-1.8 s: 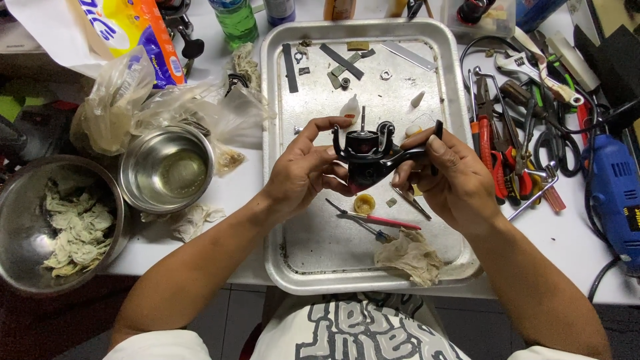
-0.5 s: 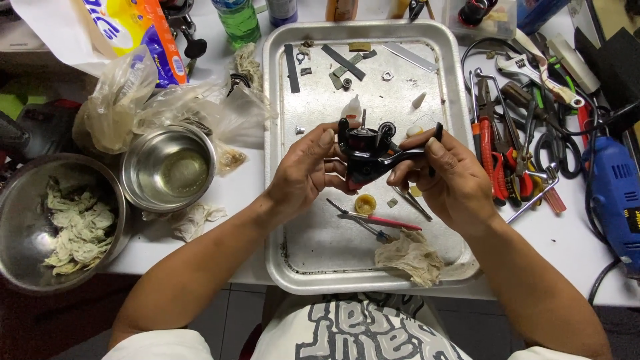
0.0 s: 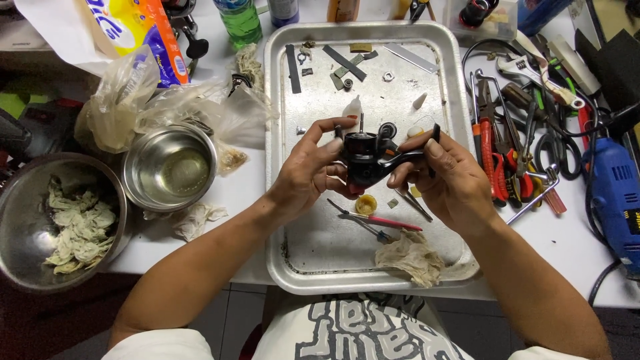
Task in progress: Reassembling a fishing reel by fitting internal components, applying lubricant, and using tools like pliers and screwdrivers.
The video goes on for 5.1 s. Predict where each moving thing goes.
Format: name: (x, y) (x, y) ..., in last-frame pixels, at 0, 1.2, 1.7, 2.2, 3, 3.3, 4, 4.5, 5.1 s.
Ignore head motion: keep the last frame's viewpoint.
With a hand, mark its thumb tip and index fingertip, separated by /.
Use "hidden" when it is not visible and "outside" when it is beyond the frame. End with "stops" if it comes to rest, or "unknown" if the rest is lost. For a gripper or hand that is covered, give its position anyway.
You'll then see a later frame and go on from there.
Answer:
left hand: (337, 140)/(353, 119) (326, 141)/(355, 122) (324, 139)/(354, 127) (330, 150)/(349, 116) (333, 144)/(356, 133) (328, 146)/(348, 120) (338, 153)/(353, 126) (331, 151)/(346, 118) (327, 142)/(346, 124)

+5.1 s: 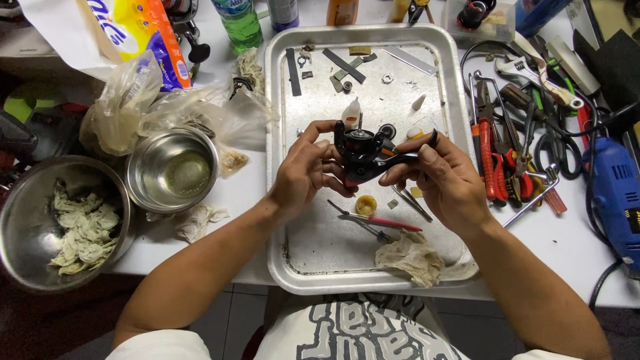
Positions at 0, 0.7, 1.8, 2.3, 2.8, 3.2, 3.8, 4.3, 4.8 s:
left hand: (326, 143)/(345, 125) (335, 145)/(359, 143) (337, 150)/(345, 123) (345, 155)/(361, 137) (331, 143)/(351, 130) (342, 150)/(365, 152) (338, 147)/(363, 140) (318, 127)/(365, 147) (360, 172)/(364, 169)

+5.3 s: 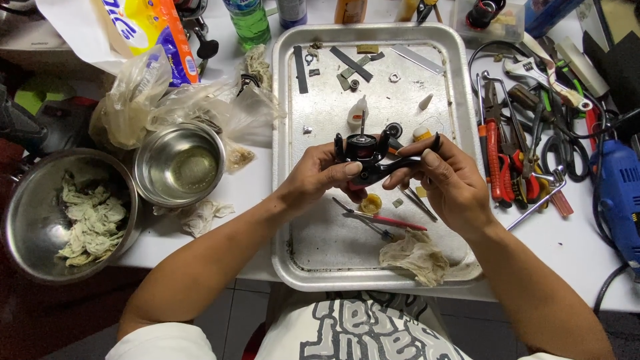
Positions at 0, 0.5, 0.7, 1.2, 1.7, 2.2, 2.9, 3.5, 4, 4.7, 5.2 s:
black spinning fishing reel body: (366, 162) (367, 160) (369, 156) (362, 158) (363, 156) (362, 155) (352, 152) (345, 150) (341, 136) (294, 102) (308, 110)
left hand: (362, 164)/(372, 163) (356, 159)/(376, 141) (352, 152)/(362, 124) (361, 165)/(365, 133) (361, 163)/(369, 129) (363, 166)/(368, 129) (364, 163)/(352, 138) (367, 164)/(340, 137) (362, 156)/(331, 126) (274, 93)/(292, 84) (281, 96)/(318, 92)
right hand: (429, 155)/(404, 150) (431, 155)/(403, 151) (431, 154)/(406, 148) (419, 165)/(397, 156) (421, 165)/(399, 157) (422, 160)/(397, 153) (399, 156)/(405, 130) (365, 149)/(368, 138) (366, 146)/(366, 126) (444, 77)/(437, 76) (440, 89)/(435, 85)

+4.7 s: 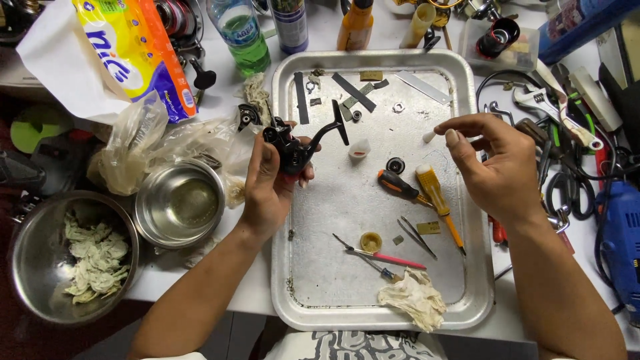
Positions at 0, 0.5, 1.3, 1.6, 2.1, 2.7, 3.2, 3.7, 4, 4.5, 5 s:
black spinning fishing reel body: (293, 152) (307, 161) (345, 166) (316, 163) (295, 165) (347, 94) (393, 95) (390, 95) (392, 97) (401, 105) (398, 100)
small round metal bearing: (356, 115) (356, 115) (356, 115) (356, 115) (356, 115) (409, 79) (421, 108) hidden hidden hidden hidden
left hand: (272, 149)/(291, 129) (279, 151)/(318, 137) (311, 164)/(343, 151) (307, 165)/(326, 139) (283, 151)/(309, 134) (338, 83)/(368, 49) (417, 99)/(412, 47) (417, 104)/(409, 55) (421, 109)/(412, 52) (426, 126)/(415, 63) (425, 119)/(414, 57)
right hand: (449, 134)/(441, 129) (444, 144)/(440, 136) (393, 207)/(387, 181) (327, 220)/(317, 186) (367, 120)/(369, 104) (412, 89)/(405, 66) (428, 117)/(423, 87) (427, 117)/(423, 99) (429, 119)/(423, 103) (427, 116)/(421, 124) (416, 134)/(422, 116)

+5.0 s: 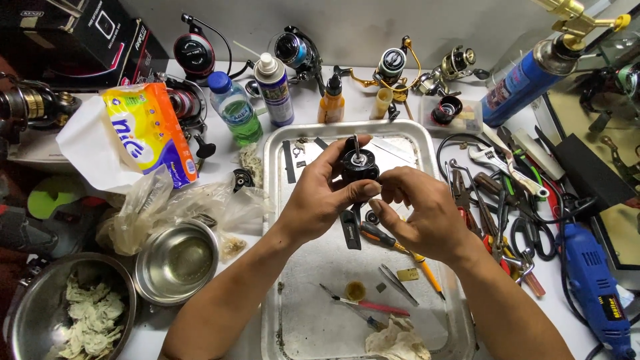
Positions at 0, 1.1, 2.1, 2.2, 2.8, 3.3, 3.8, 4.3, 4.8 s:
black spinning fishing reel body: (357, 175) (362, 178) (362, 177) (362, 177) (361, 177) (344, 162) (358, 169) (368, 182) (369, 181)
left hand: (377, 190)/(367, 142) (379, 188)/(374, 148) (377, 186)/(371, 147) (378, 186)/(372, 147) (379, 192)/(376, 148) (369, 175)/(335, 132) (375, 182)/(356, 145) (375, 186)/(358, 140) (383, 199)/(365, 140)
right hand: (374, 201)/(378, 185) (384, 193)/(374, 187) (383, 192)/(377, 194) (382, 193)/(378, 195) (383, 196)/(380, 191) (364, 228)/(371, 191) (409, 170)/(390, 164) (430, 154)/(400, 166) (429, 154)/(400, 163)

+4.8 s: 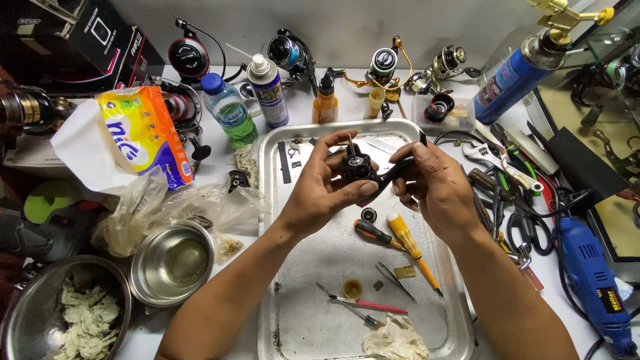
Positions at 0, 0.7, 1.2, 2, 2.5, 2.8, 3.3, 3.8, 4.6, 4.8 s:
black spinning fishing reel body: (362, 174) (347, 161) (342, 159) (353, 170) (349, 168) (353, 172) (350, 167) (336, 158) (362, 177) (362, 177)
left hand: (375, 190)/(357, 134) (361, 174)/(338, 127) (347, 157)/(333, 120) (371, 186)/(355, 136) (365, 179)/(349, 132) (365, 185)/(353, 137) (359, 176)/(348, 132) (347, 167)/(335, 123) (379, 199)/(362, 140) (384, 204)/(361, 140)
right hand: (420, 145)/(392, 156) (418, 140)/(417, 133) (427, 190)/(427, 183) (427, 172)/(430, 167) (421, 179)/(419, 168) (416, 174)/(418, 167) (404, 177)/(401, 170) (357, 196)/(361, 189) (392, 192)/(398, 178) (392, 187)/(400, 178)

